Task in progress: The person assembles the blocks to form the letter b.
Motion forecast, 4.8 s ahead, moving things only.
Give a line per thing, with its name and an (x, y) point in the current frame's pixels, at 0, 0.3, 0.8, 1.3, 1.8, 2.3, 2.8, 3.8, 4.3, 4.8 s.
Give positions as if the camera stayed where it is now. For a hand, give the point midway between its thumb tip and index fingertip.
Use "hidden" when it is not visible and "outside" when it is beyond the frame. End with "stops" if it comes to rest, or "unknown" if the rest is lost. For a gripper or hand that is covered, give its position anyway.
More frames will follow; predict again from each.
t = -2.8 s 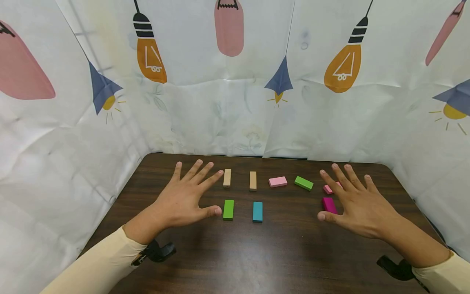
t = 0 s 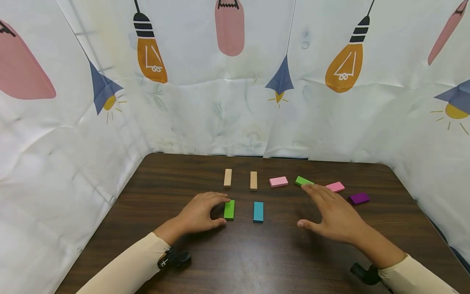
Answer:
green rectangular block: (229, 210) (229, 210) (229, 210) (229, 210) (230, 210) (232, 213) (239, 221) (248, 239) stops
left hand: (220, 212) (220, 212) (221, 213) (220, 214) (220, 215) (223, 217) (230, 227) (239, 245) stops
right hand: (295, 206) (293, 207) (291, 208) (290, 209) (289, 209) (287, 209) (285, 208) (279, 209) (275, 209) (271, 209)

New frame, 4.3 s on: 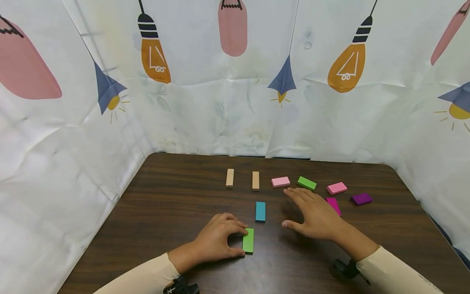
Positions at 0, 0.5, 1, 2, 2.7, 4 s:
blue rectangular block: (261, 212) (261, 212) (261, 212) (261, 212) (260, 212) (251, 215)
right hand: (277, 209) (274, 209) (268, 208) (258, 214) (255, 216) (245, 220)

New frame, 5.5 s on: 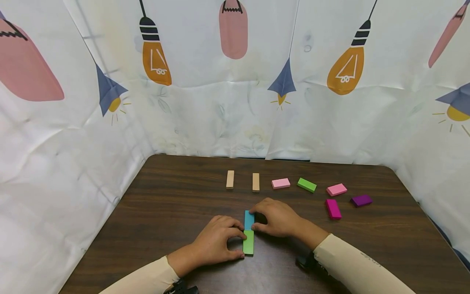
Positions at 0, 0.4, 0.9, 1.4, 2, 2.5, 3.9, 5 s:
right hand: (244, 222) (243, 223) (244, 224) (244, 224) (246, 215) (251, 196) (250, 182) (249, 185)

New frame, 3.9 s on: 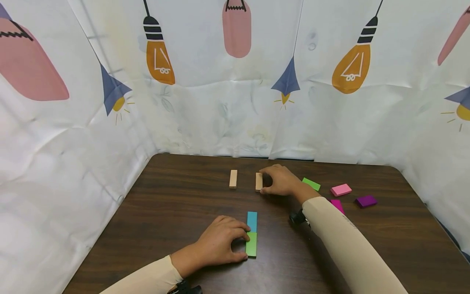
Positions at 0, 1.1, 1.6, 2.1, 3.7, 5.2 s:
plain wooden block: (259, 181) (259, 183) (256, 189) (255, 195) (253, 201) (252, 202)
right hand: (253, 181) (253, 185) (251, 192) (249, 198) (247, 204) (246, 184)

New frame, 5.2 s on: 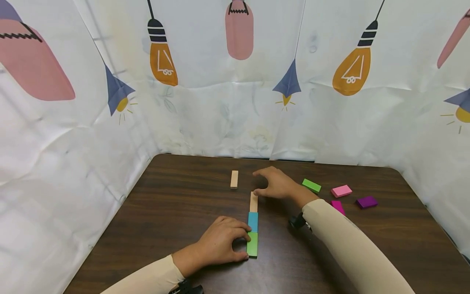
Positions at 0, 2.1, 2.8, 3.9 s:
plain wooden block: (234, 180) (234, 179) (236, 179) (255, 180)
right hand: (247, 184) (226, 181) (229, 181) (248, 182)

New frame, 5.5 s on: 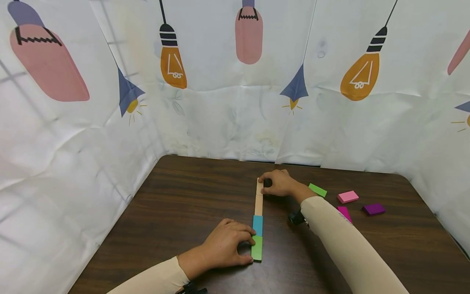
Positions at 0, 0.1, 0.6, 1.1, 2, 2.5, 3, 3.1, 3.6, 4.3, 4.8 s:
light pink block: (292, 188) (292, 188) (292, 188) (292, 188) (290, 188) (290, 188) (289, 188) (289, 189) (288, 191) (282, 197) (278, 203)
right hand: (253, 187) (253, 187) (257, 182) (273, 179) (283, 189) (283, 189) (283, 190) (283, 190) (282, 193) (276, 200) (271, 205)

